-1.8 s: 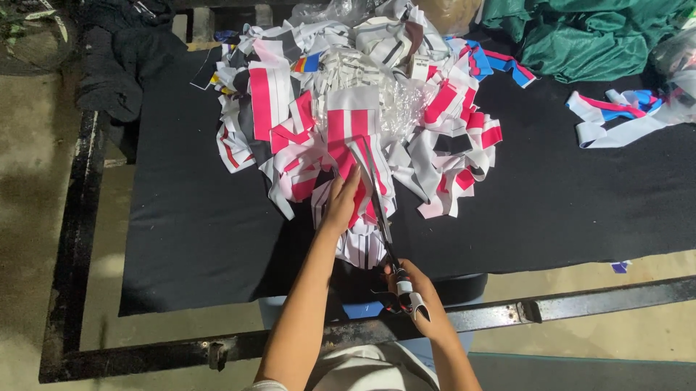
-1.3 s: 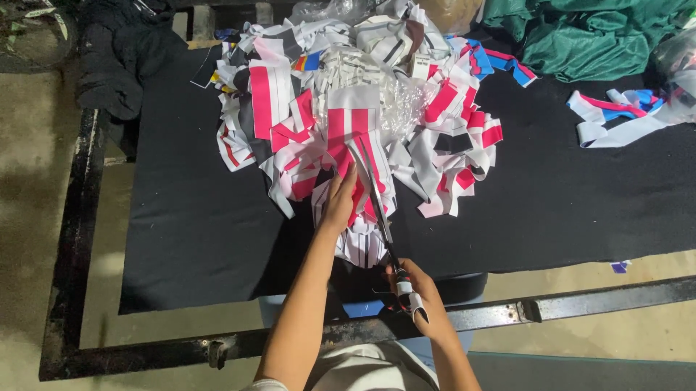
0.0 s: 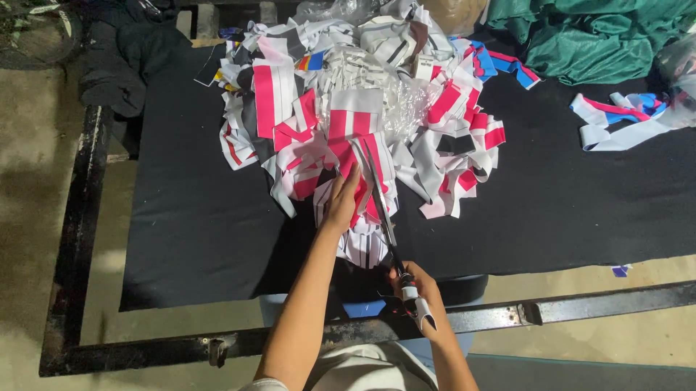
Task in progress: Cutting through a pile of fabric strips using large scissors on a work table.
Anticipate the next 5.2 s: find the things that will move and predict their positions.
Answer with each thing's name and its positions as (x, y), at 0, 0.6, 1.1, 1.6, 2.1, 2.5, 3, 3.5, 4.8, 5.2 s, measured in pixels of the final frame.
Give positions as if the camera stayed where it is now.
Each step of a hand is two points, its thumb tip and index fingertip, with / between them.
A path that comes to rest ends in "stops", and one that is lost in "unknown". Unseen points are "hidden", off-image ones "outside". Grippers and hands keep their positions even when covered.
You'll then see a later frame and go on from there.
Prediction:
large tailor scissors: (390, 239) (390, 237) (391, 238) (393, 239) (392, 239) (392, 240) (393, 240) (393, 239) (521, 220) (527, 217)
pink and white striped fabric strip: (359, 157) (359, 158) (359, 158) (359, 159) (358, 159) (358, 160) (358, 160) (358, 160) (363, 171) (381, 185)
left hand: (354, 169)/(353, 159) (355, 170)/(355, 160) (354, 170)/(354, 159) (353, 171)/(355, 160) (351, 171)/(354, 161) (350, 172)/(354, 161) (351, 171)/(353, 161) (351, 171)/(352, 161) (373, 185)/(369, 184) (394, 193)/(391, 197)
right hand: (400, 280)/(392, 283) (411, 284)/(391, 282) (401, 277)/(394, 284) (401, 278)/(396, 287) (403, 280)/(397, 288) (402, 285)/(397, 287) (402, 286)/(397, 287) (402, 284)/(396, 286) (470, 234)/(490, 225) (390, 220)/(397, 211)

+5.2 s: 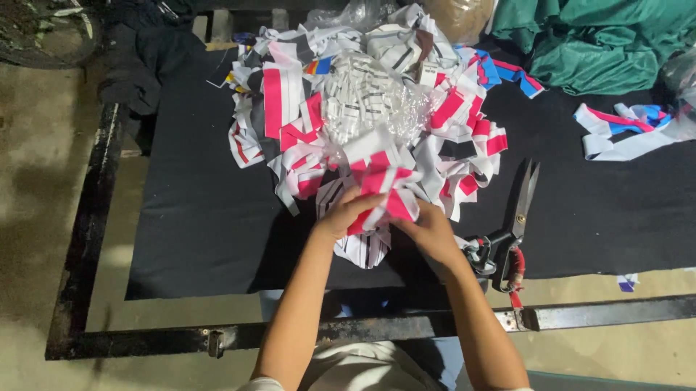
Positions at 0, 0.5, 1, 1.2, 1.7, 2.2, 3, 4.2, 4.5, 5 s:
pink and white striped fabric strip: (380, 185) (385, 179) (372, 57) (345, 128) (342, 140) (364, 175) (391, 126) (368, 147) (366, 150) (365, 155)
left hand: (391, 192)/(388, 196) (379, 140)/(374, 138) (357, 82)/(354, 65) (349, 138)/(341, 138) (337, 162)/(336, 175) (356, 185)/(355, 192) (392, 180)/(385, 197) (375, 168)/(358, 181) (370, 164)/(358, 177) (354, 177)/(357, 161)
right hand: (387, 220)/(395, 211) (438, 137)/(433, 145) (422, 100)/(418, 88) (395, 147)/(398, 138) (393, 184)/(386, 186) (407, 161)/(381, 173) (417, 68)/(418, 71) (480, 252)/(500, 259) (482, 254)/(508, 265) (504, 251)/(495, 262)

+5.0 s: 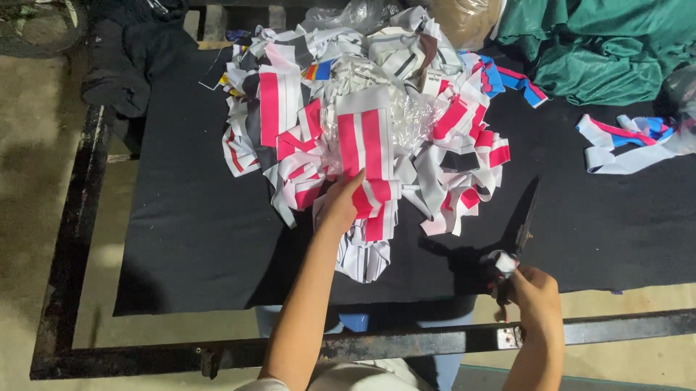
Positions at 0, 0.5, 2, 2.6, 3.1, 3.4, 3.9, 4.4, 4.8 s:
large tailor scissors: (520, 244) (513, 246) (414, 281) (405, 274) (398, 264) (402, 256) (410, 265) (412, 259) (416, 248)
pink and white striped fabric strip: (368, 168) (369, 171) (367, 176) (367, 178) (366, 179) (367, 181) (369, 184) (368, 182) (373, 187)
left hand: (356, 191)/(359, 173) (365, 196)/(366, 175) (353, 171)/(345, 158) (365, 176)/(360, 166) (359, 178)/(358, 167) (368, 183)/(371, 172) (368, 188)/(371, 180) (383, 201)/(383, 201) (374, 202)/(377, 185)
right hand: (509, 272)/(500, 281) (532, 257)/(510, 261) (439, 327)/(405, 315) (424, 318)/(395, 317) (415, 304)/(393, 313) (424, 296)/(398, 305) (455, 295)/(410, 318) (457, 287)/(414, 312) (448, 284)/(414, 302)

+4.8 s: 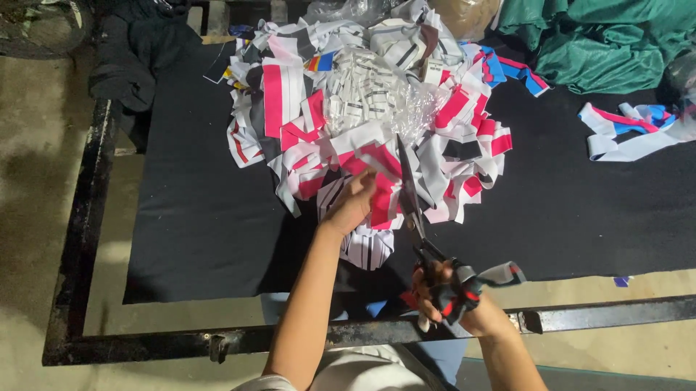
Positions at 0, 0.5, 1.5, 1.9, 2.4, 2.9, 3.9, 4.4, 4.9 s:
large tailor scissors: (416, 228) (416, 235) (413, 247) (412, 239) (406, 230) stops
pink and white striped fabric strip: (374, 173) (378, 178) (381, 148) (403, 131) (392, 125) (390, 121) (386, 122) stops
left hand: (375, 187)/(378, 172) (368, 174)/(379, 188) (380, 110)/(371, 106) (393, 84)/(357, 122) (385, 63)/(370, 52) (374, 54)/(377, 41) (368, 50)/(365, 38) (370, 48)/(359, 41) (367, 47)/(348, 45)
right hand: (449, 264)/(415, 283) (438, 279)/(413, 280) (438, 313)/(414, 302) (416, 305)/(407, 284) (410, 274)/(404, 270) (420, 294)/(402, 275) (413, 289)/(404, 278) (412, 288)/(406, 279) (410, 285)/(410, 283)

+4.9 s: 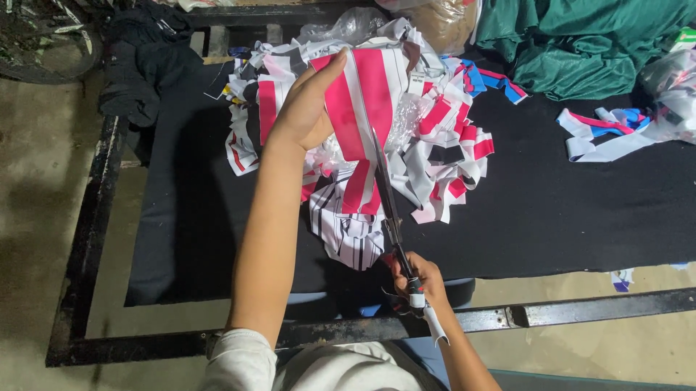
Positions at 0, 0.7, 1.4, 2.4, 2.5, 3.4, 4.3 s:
large tailor scissors: (394, 230) (398, 231) (398, 230) (399, 230) (399, 230) (499, 220) (490, 211)
pink and white striped fabric strip: (365, 125) (368, 125) (367, 125) (366, 129) (366, 129) (352, 150) (377, 223)
left hand: (344, 58)/(331, 58) (346, 60)/(340, 55) (346, 63)/(314, 68) (347, 65)/(334, 62) (348, 65)/(327, 64) (335, 123)/(329, 119) (390, 220)/(392, 205)
right hand: (396, 277)/(398, 277) (402, 280)/(401, 276) (401, 277)/(403, 279) (397, 276)/(407, 281) (397, 278)/(403, 279) (484, 244)/(496, 247) (405, 204)/(400, 208)

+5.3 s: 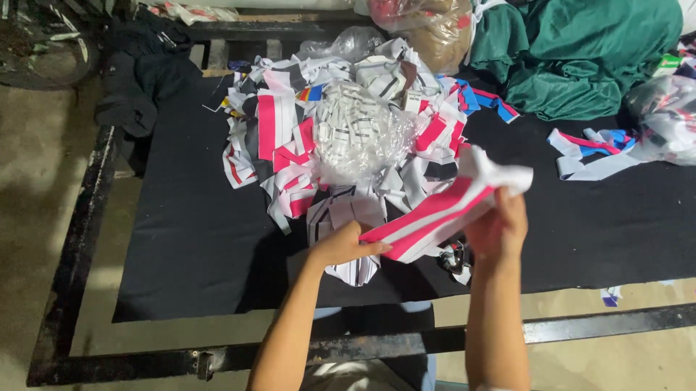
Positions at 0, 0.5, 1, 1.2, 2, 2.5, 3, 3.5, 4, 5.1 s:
large tailor scissors: (459, 258) (459, 258) (481, 221) (485, 227) (490, 231) (420, 271) (396, 270) (386, 258) (381, 244) (378, 240)
pink and white striped fabric strip: (440, 212) (360, 153) (349, 170) (353, 176) (353, 175) (352, 175) (349, 177) (353, 182) (357, 187) (358, 193)
left hand: (391, 253)/(378, 256) (359, 158)/(342, 160) (344, 181)/(342, 188) (340, 182)/(341, 189) (350, 210)/(345, 179) (350, 176)/(341, 171) (352, 178)/(345, 167) (350, 181)/(349, 174) (346, 182)/(347, 174) (350, 188)/(347, 174)
right hand: (501, 185)/(494, 168) (390, 85)/(406, 70) (474, 241)/(484, 243) (475, 261)/(490, 264) (486, 255)/(483, 259) (449, 320)/(425, 306) (424, 319)/(414, 314) (398, 286)/(382, 286) (383, 269)/(377, 272) (380, 276)/(380, 264)

